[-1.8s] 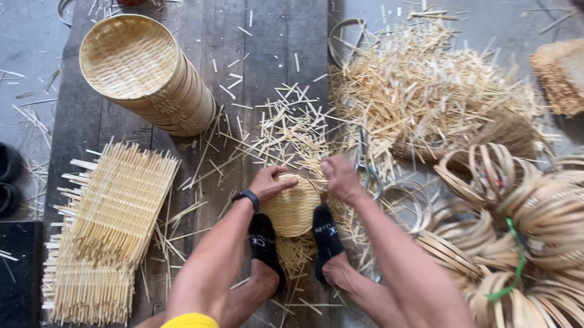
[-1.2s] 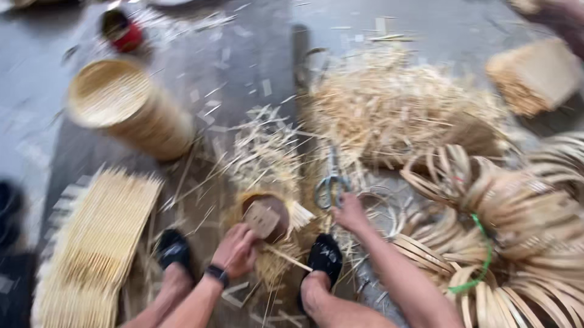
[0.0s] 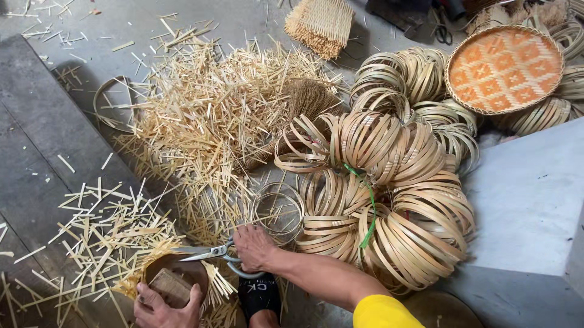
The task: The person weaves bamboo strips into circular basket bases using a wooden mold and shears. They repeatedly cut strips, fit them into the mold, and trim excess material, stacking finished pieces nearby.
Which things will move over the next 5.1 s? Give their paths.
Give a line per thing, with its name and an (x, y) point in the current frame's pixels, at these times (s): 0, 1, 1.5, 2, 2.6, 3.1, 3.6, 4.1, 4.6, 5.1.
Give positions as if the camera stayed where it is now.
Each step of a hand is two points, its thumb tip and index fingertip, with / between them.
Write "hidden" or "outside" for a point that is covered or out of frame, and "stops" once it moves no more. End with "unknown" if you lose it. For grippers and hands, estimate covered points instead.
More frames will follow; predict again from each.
large metal shears: (222, 252) (219, 252) (216, 252) (214, 252) (195, 262) (193, 266) (194, 268) (188, 269) stops
round wooden mold with block handle: (175, 284) (169, 301) (167, 303) (172, 303) (164, 307) (165, 311) (164, 310) (162, 313) (167, 313) (167, 318)
round woven bamboo basket: (173, 273) (167, 294) (166, 300) (169, 298) (160, 306) (160, 307) (160, 305) (159, 308) (165, 309) (166, 316)
left hand: (194, 289)/(138, 283) (192, 307)/(141, 287) (179, 316)/(140, 286) (177, 327)/(167, 284) (189, 313)/(138, 297) (185, 327)/(160, 288) (193, 311)/(143, 292) (185, 325)/(155, 289) (186, 327)/(161, 288) outside/(178, 292)
right hand: (248, 257)/(244, 239) (240, 240)/(238, 238) (236, 238)/(239, 236) (236, 240)/(239, 235) (223, 256)/(225, 240) (219, 258)/(225, 244) (221, 263)/(224, 247) (221, 257)/(221, 246) stops

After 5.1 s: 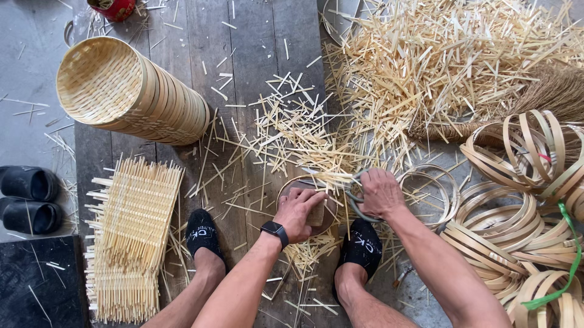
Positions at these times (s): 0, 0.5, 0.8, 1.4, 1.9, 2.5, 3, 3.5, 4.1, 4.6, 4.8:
large metal shears: (347, 186) (348, 184) (369, 163) (389, 155) stops
round wooden mold with block handle: (308, 206) (309, 206) (308, 205) (318, 214) (320, 214) (319, 213) (321, 201) (320, 195) (336, 196) (341, 201) (353, 205)
round woven bamboo basket: (308, 204) (309, 204) (308, 204) (318, 212) (320, 212) (319, 213) (322, 202) (320, 197) (326, 186) (332, 187) (308, 192)
left hand: (307, 228)/(326, 194) (317, 231)/(332, 207) (320, 232)/(326, 206) (315, 194)/(306, 181) (305, 191)/(298, 183) (293, 211)/(288, 206) (308, 222)/(310, 218) (302, 209)/(304, 206) (316, 205)/(309, 189) (323, 207)/(323, 186) (282, 177)/(292, 178)
right hand: (361, 190)/(371, 184) (369, 187)/(372, 183) (373, 181)/(392, 177) (334, 197)/(337, 189) (340, 202)/(345, 192) (344, 218)/(343, 214) (343, 218)/(340, 220) (340, 220)/(339, 225) (328, 210)/(337, 197) (338, 213)/(335, 200) (373, 217)/(358, 197)

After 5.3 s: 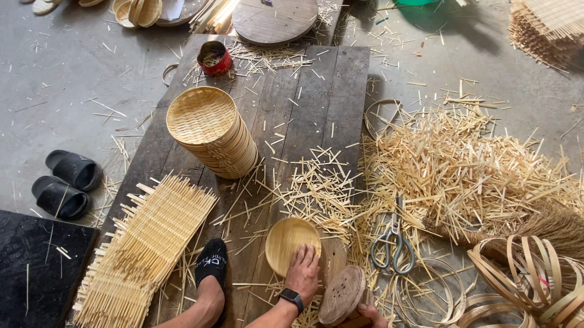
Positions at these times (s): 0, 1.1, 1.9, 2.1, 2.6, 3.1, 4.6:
round wooden mold with block handle: (344, 297) (347, 296) (336, 282) (321, 264) (315, 258) stops
round woven bamboo basket: (293, 246) (200, 115) (206, 116) stops
woven bamboo mat: (164, 224) (164, 224) (164, 224) (164, 224) (163, 222) (132, 213) (104, 225)
left hand: (315, 264)/(318, 251) (185, 145)/(200, 140) (288, 231)/(276, 215) (302, 253)/(303, 246) (185, 228)/(178, 224) (141, 216)/(139, 221) (125, 211)/(129, 214)
right hand: (359, 290)/(346, 277) (361, 275)/(346, 266) (353, 267)/(338, 261) (347, 264)/(335, 259) (349, 287)/(342, 289) (353, 286)/(345, 286) (357, 287)/(349, 283)

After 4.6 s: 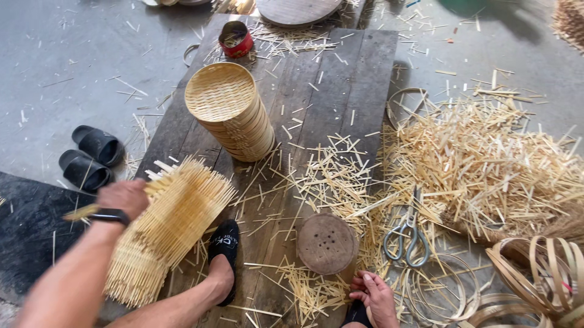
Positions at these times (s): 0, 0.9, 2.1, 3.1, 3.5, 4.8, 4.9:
woven bamboo mat: (123, 199) (341, 247) stops
thin bamboo hoop: hidden hidden (456, 306) outside outside (354, 297) (352, 294)
left hand: (143, 186)/(146, 189) (306, 252)/(296, 227) (294, 231)/(269, 206) (390, 283)/(400, 303) (358, 245)/(353, 300) (338, 237)/(333, 257) (344, 242)/(330, 256)
right hand: (368, 276)/(360, 271) (363, 260)/(362, 256) (483, 311)/(485, 310) (427, 323)/(430, 308) (363, 306)/(369, 302) (395, 253)/(411, 290) (389, 254)/(410, 286)

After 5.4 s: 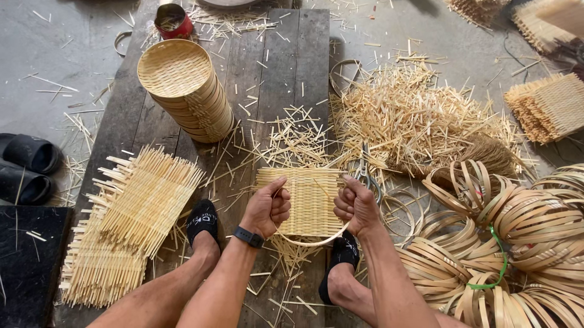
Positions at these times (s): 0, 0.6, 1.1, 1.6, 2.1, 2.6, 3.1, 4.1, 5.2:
woven bamboo mat: (301, 201) (301, 201) (301, 201) (301, 201) (301, 201) (301, 201) (301, 185) (297, 185) (296, 200)
thin bamboo hoop: (310, 211) (292, 211) (294, 204) (298, 204) (299, 205) (298, 205) (301, 200) (297, 197) (296, 208)
left hand: (281, 175)/(285, 194) (262, 201)/(261, 197) (268, 199)/(264, 196) (272, 199)/(269, 195) (272, 201)/(268, 197) (271, 201)/(267, 197) (293, 175)/(294, 174) (293, 173)/(293, 172) (294, 179)/(289, 183)
right hand: (344, 177)/(357, 197) (318, 206)/(321, 202) (322, 203)/(325, 200) (324, 200)/(326, 199) (324, 201)/(327, 200) (323, 201)/(326, 200) (282, 224)/(289, 192) (299, 173)/(301, 172) (306, 178)/(306, 194)

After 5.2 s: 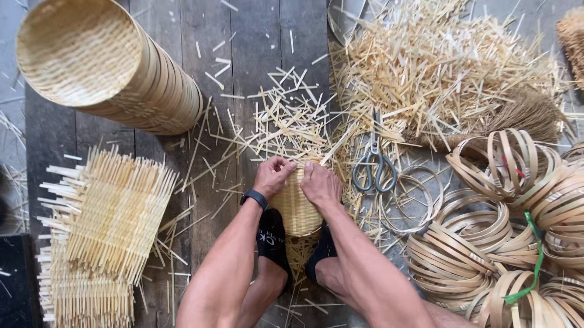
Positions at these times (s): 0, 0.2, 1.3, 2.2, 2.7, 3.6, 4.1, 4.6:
large metal shears: (374, 157) (374, 157) (374, 157) (374, 157) (368, 160) (341, 199) (335, 191) (339, 191)
round wooden mold with block handle: hidden hidden hidden (306, 176) (291, 203) (293, 199) (298, 201) (297, 206)
woven bamboo mat: (298, 200) (299, 201) (294, 203) (298, 183) (294, 196) (298, 195) stops
thin bamboo hoop: (298, 201) (299, 202) (294, 206) (301, 186) hidden hidden hidden hidden
left hand: (294, 165)/(288, 168) (292, 164)/(280, 160) (264, 193)/(262, 196) (305, 196)/(308, 193) (307, 220)/(276, 190) (316, 212)/(276, 187) (314, 219)/(282, 185) (303, 227)/(298, 186)
right hand: (308, 163)/(310, 180) (299, 162)/(300, 169) (267, 177)/(297, 181) (426, 195)/(433, 192) (357, 183)/(374, 172) (345, 214)/(360, 203) (347, 196)/(358, 193) (350, 193)/(359, 191)

